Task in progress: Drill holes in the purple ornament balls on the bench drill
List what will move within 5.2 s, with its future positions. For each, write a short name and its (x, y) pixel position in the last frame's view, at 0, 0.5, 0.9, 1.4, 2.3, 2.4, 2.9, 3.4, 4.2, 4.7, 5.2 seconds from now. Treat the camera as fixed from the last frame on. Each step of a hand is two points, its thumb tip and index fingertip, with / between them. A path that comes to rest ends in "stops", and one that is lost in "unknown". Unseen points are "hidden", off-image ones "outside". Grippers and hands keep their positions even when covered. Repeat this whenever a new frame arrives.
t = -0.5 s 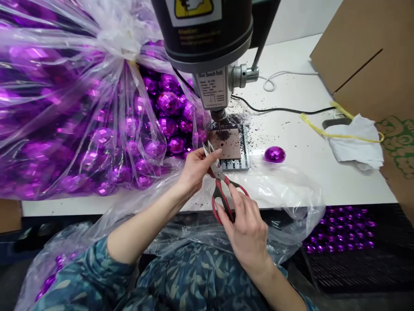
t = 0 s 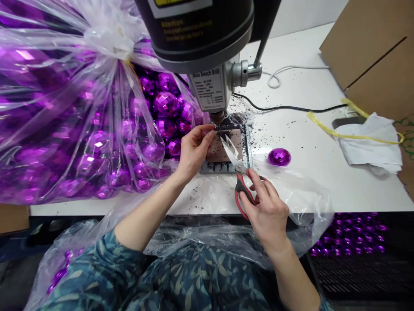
right hand: (244, 188)/(249, 171) (239, 184)/(243, 166) (238, 184)/(243, 165) (236, 184)/(241, 165) (237, 185)/(241, 165) (238, 184)/(241, 166) (237, 183)/(241, 164) (238, 183)/(241, 163) (238, 181)/(241, 163) (237, 183)/(241, 163) (237, 184)/(240, 166)

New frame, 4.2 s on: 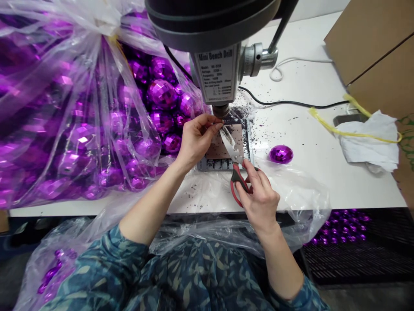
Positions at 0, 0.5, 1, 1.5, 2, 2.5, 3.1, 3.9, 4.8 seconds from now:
red and black scissors: (238, 164) (237, 166) (236, 166) (236, 167) (239, 165) (240, 167) (247, 171) (244, 168) (249, 162)
left hand: (225, 121)/(219, 128) (224, 121)/(218, 128) (225, 121)/(219, 128) (224, 121)/(220, 126) (224, 121)/(219, 127) (221, 122)/(220, 126) (219, 129)/(221, 129) (219, 129)/(221, 130) (207, 137)/(211, 138)
right hand: (239, 179)/(243, 160) (238, 181)/(242, 161) (238, 183)/(242, 163) (237, 183)/(241, 163) (240, 182)/(244, 160) (243, 183)/(245, 162) (251, 187)/(253, 169) (240, 185)/(246, 163) (246, 183)/(252, 162)

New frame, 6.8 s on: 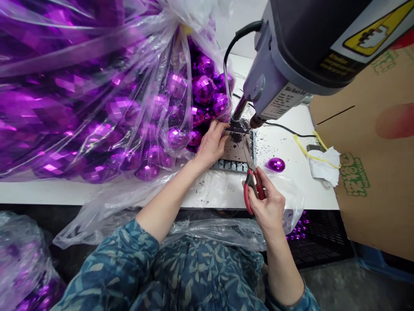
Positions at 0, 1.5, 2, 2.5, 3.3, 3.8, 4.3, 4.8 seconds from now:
left hand: (224, 137)/(230, 129) (231, 138)/(236, 133) (237, 137)/(244, 135) (238, 137)/(245, 136) (237, 137)/(244, 137) stops

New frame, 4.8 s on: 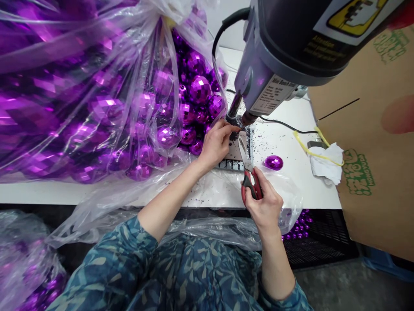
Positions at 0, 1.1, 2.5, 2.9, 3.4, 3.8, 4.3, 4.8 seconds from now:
right hand: (249, 187)/(254, 168) (247, 188)/(252, 168) (248, 186)/(252, 167) (245, 186)/(251, 167) (240, 185)/(246, 167) (238, 183)/(244, 165) (244, 183)/(244, 167) (242, 185)/(248, 169)

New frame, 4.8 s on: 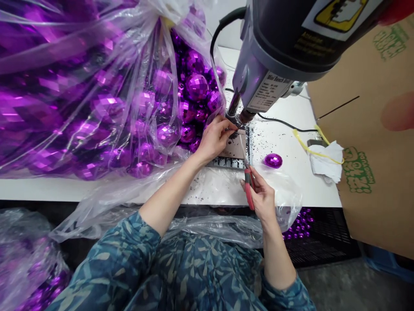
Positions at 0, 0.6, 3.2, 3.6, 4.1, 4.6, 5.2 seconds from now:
small white tissue wad: hidden hidden hidden (232, 140) (234, 130) (240, 132) (240, 131)
right hand: (242, 183)/(248, 166) (244, 182)/(251, 164) (246, 187)/(252, 173) stops

